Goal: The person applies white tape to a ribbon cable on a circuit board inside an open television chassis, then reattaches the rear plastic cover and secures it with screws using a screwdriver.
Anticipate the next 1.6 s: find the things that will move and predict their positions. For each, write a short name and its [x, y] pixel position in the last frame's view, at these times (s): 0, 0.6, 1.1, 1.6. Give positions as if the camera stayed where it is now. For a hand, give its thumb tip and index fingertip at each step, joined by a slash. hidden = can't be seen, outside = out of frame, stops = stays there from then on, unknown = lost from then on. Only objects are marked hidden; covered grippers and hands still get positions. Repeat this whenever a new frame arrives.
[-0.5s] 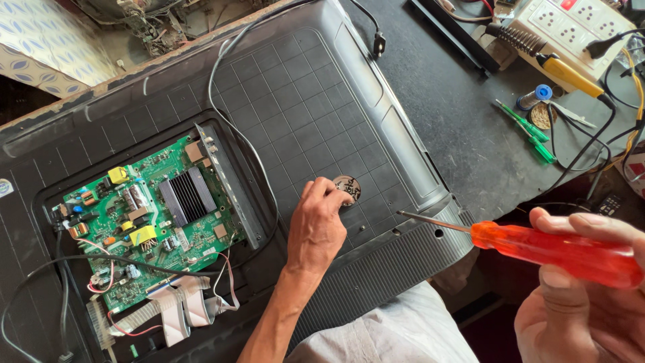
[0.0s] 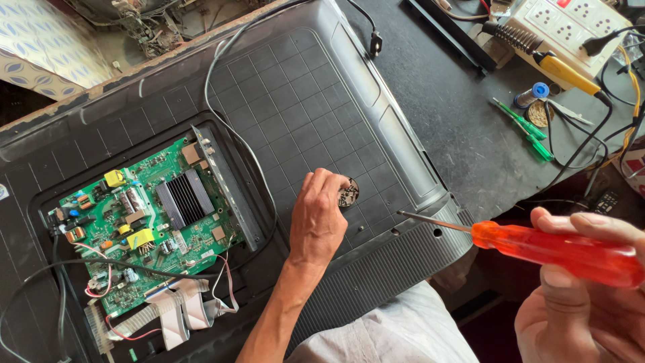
left hand: [337, 188]/[344, 186] [345, 194]/[348, 191] [351, 193]/[351, 195] [353, 203]/[355, 200]

